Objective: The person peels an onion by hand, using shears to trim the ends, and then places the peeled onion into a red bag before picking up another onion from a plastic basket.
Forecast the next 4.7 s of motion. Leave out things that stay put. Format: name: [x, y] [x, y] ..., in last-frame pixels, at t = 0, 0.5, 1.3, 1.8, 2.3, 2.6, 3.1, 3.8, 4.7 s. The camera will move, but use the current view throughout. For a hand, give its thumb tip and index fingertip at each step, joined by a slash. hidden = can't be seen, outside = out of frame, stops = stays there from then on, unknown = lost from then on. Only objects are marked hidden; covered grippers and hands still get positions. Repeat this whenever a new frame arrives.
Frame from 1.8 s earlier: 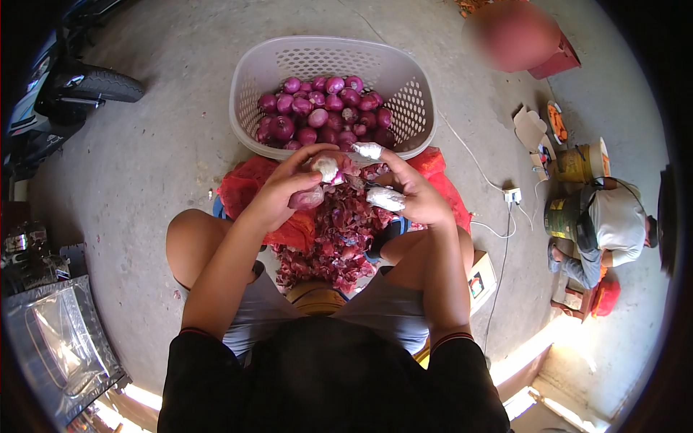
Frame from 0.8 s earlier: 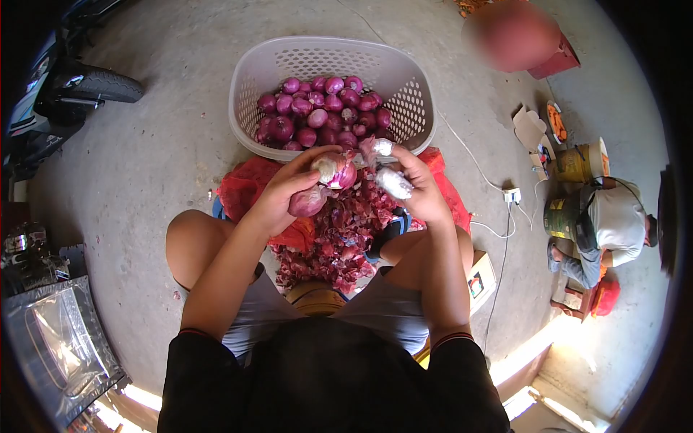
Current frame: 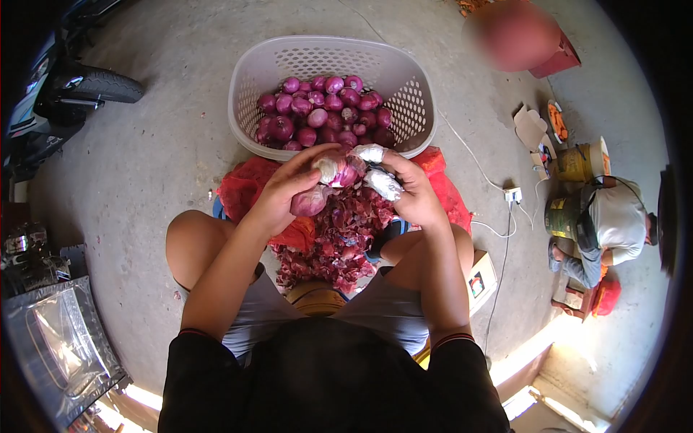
red onion: [335, 170] [331, 173] [326, 163] [346, 187] [340, 181] [322, 159] [310, 165] [307, 172] [309, 172]
small blue-handled knife: [376, 167] [384, 179] [379, 192] [378, 197] [377, 178] [377, 184] [331, 193] [339, 182] [366, 171]
left hand: [320, 171]/[334, 146] [327, 193]/[328, 147] [323, 174]/[324, 140] [338, 191]/[351, 167] [339, 191]/[343, 165] [306, 157]/[322, 145] [282, 149]/[311, 142] [290, 179]/[307, 151] [297, 182]/[309, 146]
right hand: [372, 183]/[363, 155] [380, 192]/[373, 154] [374, 207]/[373, 174] [371, 213]/[367, 179] [378, 191]/[382, 171] [370, 204]/[367, 173] [329, 205]/[341, 152] [327, 200]/[325, 167] [372, 160]/[362, 158]

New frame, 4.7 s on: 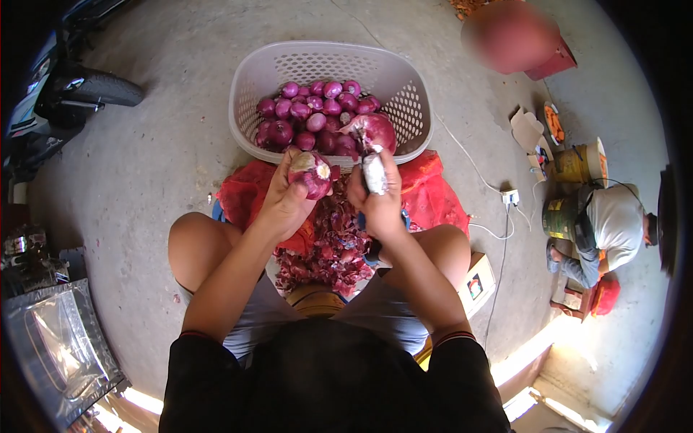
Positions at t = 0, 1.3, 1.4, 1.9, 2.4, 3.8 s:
red onion: [310, 174] [326, 162] [327, 164] [325, 160] [327, 160] [320, 155]
small blue-handled knife: [365, 173] [356, 173] [357, 172] [353, 170] [363, 167] [349, 169]
left hand: [298, 183]/[309, 149] [312, 165]/[318, 137] [312, 163]/[320, 138] [319, 169]/[317, 132] [317, 171]/[316, 132] [312, 168]/[306, 129]
right hand: [370, 162]/[361, 161] [367, 193]/[361, 158] [367, 193]/[361, 157] [357, 190]/[353, 157] [364, 187]/[358, 152] [351, 187]/[348, 155]

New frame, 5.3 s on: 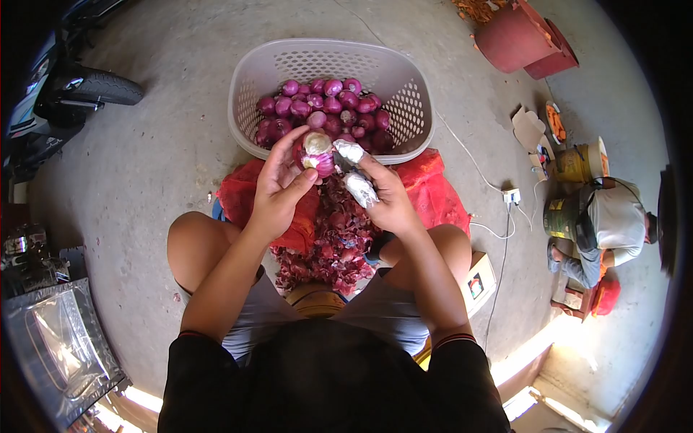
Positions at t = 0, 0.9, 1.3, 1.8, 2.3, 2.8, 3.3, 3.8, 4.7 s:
red onion: [315, 154] [310, 156] [307, 153] [300, 153] [298, 149] [309, 155] [310, 154] [308, 153] [314, 166]
small blue-handled knife: [350, 167] [340, 165] [360, 160] [330, 173] [352, 156] [350, 172] [346, 171] [341, 165] [350, 166]
left hand: [315, 170]/[302, 125] [314, 167]/[302, 128] [300, 165]/[298, 126] [316, 173]/[293, 130] [298, 161]/[287, 121] [303, 164]/[302, 129] [314, 172]/[304, 128] [297, 162]/[302, 131] [300, 163]/[315, 143]
right hand: [347, 187]/[344, 153] [342, 180]/[336, 148] [352, 180]/[349, 146] [328, 193]/[324, 157] [347, 174]/[348, 143] [350, 193]/[350, 154] [341, 191]/[341, 155] [337, 190]/[331, 158] [355, 183]/[344, 152]

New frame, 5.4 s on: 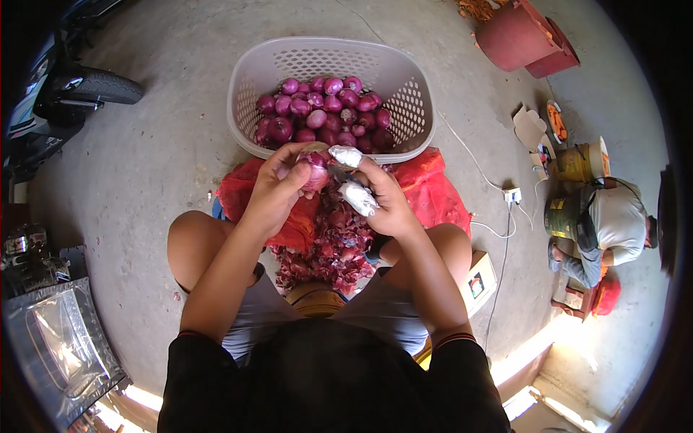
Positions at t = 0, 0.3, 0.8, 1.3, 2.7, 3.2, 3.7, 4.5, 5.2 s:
red onion: [312, 168] [311, 170] [315, 170] [314, 176] [315, 177] [315, 178] [314, 174] [323, 177] [321, 172]
small blue-handled knife: [344, 175] [345, 176] [353, 170] [349, 174] [347, 179] [344, 176] [341, 182] [354, 172] [381, 155]
left hand: [304, 164]/[317, 144] [301, 165]/[315, 147] [299, 162]/[317, 148] [302, 165]/[322, 151] [306, 169]/[318, 156] [310, 172]/[318, 156] [326, 184]/[319, 148] [332, 195]/[327, 150] [326, 191]/[324, 146]
right hand: [344, 196]/[341, 156] [345, 197]/[342, 157] [345, 190]/[343, 153] [344, 194]/[342, 157] [350, 201]/[345, 161] [347, 196]/[342, 162] [350, 201]/[341, 161] [354, 189]/[347, 157] [373, 174]/[373, 137]

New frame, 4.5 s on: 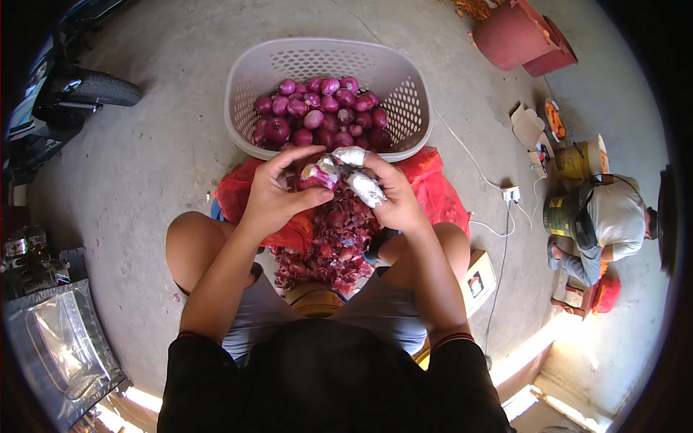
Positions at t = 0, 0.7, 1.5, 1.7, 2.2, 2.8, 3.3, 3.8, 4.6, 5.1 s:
red onion: [318, 175] [317, 170] [307, 155] [303, 156] [306, 161] [304, 163] [306, 161] [308, 163] [306, 158] [304, 157]
small blue-handled knife: [350, 171] [376, 153] [351, 163] [352, 167] [340, 169] [337, 169] [339, 169] [346, 167] [341, 169] [361, 150]
left hand: [328, 194]/[322, 149] [322, 190]/[319, 145] [319, 178]/[304, 129] [323, 178]/[303, 131] [327, 185]/[304, 138] [325, 184]/[299, 138] [323, 186]/[305, 135] [320, 185]/[304, 134] [316, 178]/[304, 132] [310, 176]/[301, 128]
right hand: [350, 188]/[343, 156] [369, 173]/[369, 136] [355, 187]/[360, 146] [355, 188]/[356, 144] [332, 187]/[338, 144] [330, 185]/[331, 147] [338, 189]/[340, 150] [336, 183]/[336, 151] [341, 192]/[339, 156] [352, 168]/[356, 136]

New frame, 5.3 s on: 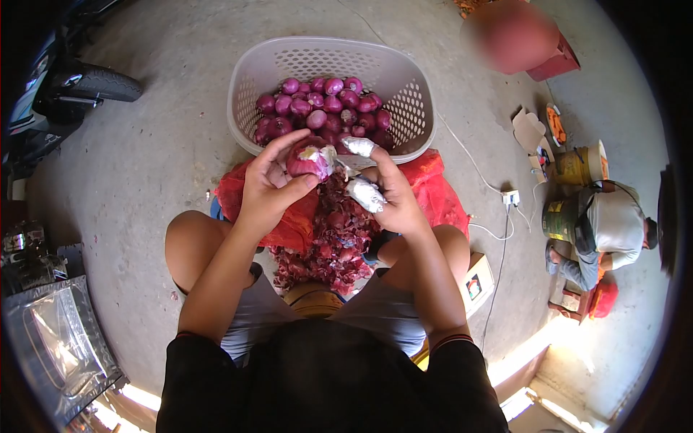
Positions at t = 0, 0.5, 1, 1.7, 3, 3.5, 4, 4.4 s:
small blue-handled knife: [354, 166] [352, 166] [351, 166] [345, 178] [343, 180] [348, 174] [343, 178] [353, 170]
left hand: [317, 179]/[307, 129] [325, 185]/[303, 133] [309, 179]/[303, 128] [300, 185]/[312, 133] stops
right hand: [352, 192]/[356, 148] [347, 184]/[349, 150] [346, 190]/[350, 146] [348, 198]/[346, 163] [352, 199]/[338, 166] [348, 195]/[343, 161] [348, 200]/[340, 166] [351, 190]/[348, 157]

